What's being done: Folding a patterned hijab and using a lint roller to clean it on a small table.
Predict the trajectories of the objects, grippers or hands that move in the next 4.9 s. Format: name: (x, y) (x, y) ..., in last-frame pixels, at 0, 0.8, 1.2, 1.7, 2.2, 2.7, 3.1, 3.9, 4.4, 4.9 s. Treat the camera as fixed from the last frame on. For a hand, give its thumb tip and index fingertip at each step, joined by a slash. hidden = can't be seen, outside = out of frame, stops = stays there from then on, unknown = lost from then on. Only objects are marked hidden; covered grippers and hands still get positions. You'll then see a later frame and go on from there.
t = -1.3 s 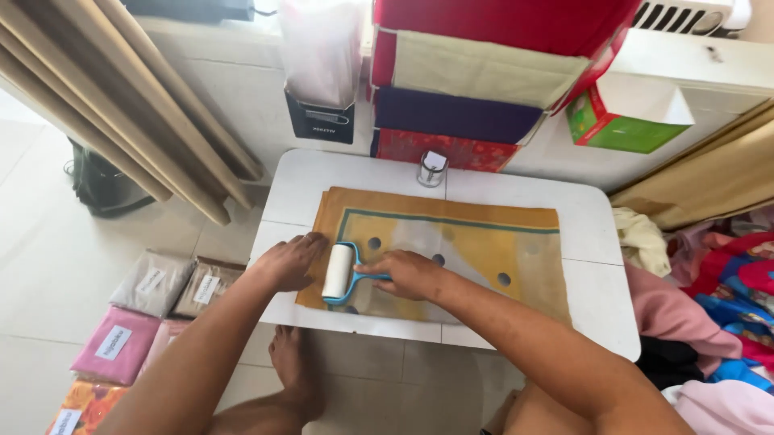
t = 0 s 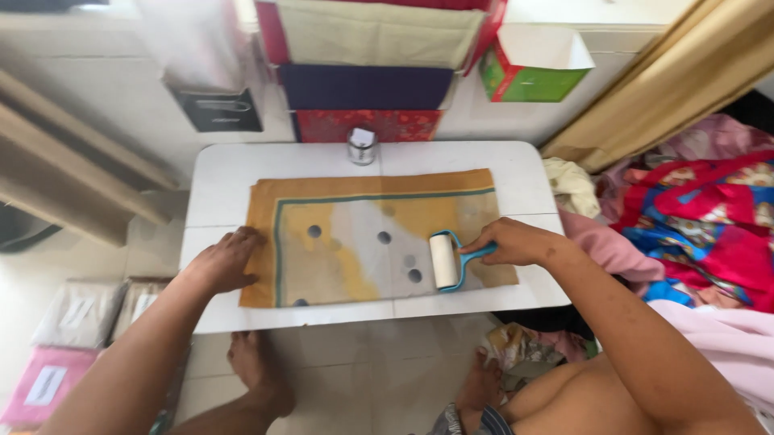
blue lint roller: (451, 260) (296, 292) (415, 273) (500, 261) (501, 271) (477, 172) (492, 275) (433, 249) (420, 205) (380, 224)
left hand: (254, 281)/(258, 245) (258, 292)/(265, 249) (256, 300)/(262, 248) (251, 297)/(260, 248) (248, 303)/(260, 248) (251, 297)/(263, 246) (252, 293)/(261, 249) stops
right hand: (484, 266)/(464, 256) (334, 297)/(304, 287) (452, 277)/(427, 267) (537, 266)/(511, 255) (520, 271)/(514, 260) (484, 204)/(482, 194) (512, 247)/(507, 234) (444, 246)/(445, 240) (431, 214)/(435, 207) (387, 234)/(394, 226)

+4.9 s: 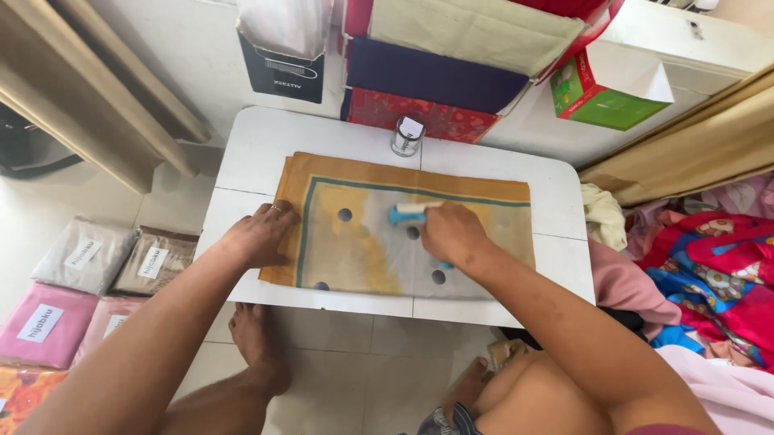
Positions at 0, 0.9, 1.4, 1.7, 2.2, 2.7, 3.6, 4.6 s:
blue lint roller: (412, 215) (363, 163) (318, 161) (313, 200) (334, 277) (647, 67) (634, 110) (634, 110)
mustard patterned hijab: (400, 228) (400, 228) (400, 228) (400, 228) (400, 228) (400, 228) (409, 240) (415, 254)
left hand: (280, 262)/(289, 221) (284, 267)/(295, 218) (265, 225)/(269, 202) (252, 211)/(254, 196) (278, 236)/(294, 210) (277, 217)/(299, 205) (306, 173)/(330, 153) (294, 225)/(295, 217)
right hand: (426, 228)/(432, 221) (360, 186)/(365, 166) (321, 185)/(319, 166) (295, 238)/(310, 212) (361, 299)/(354, 276) (689, 88)/(700, 68) (508, 201)/(497, 177) (538, 259)/(536, 251)

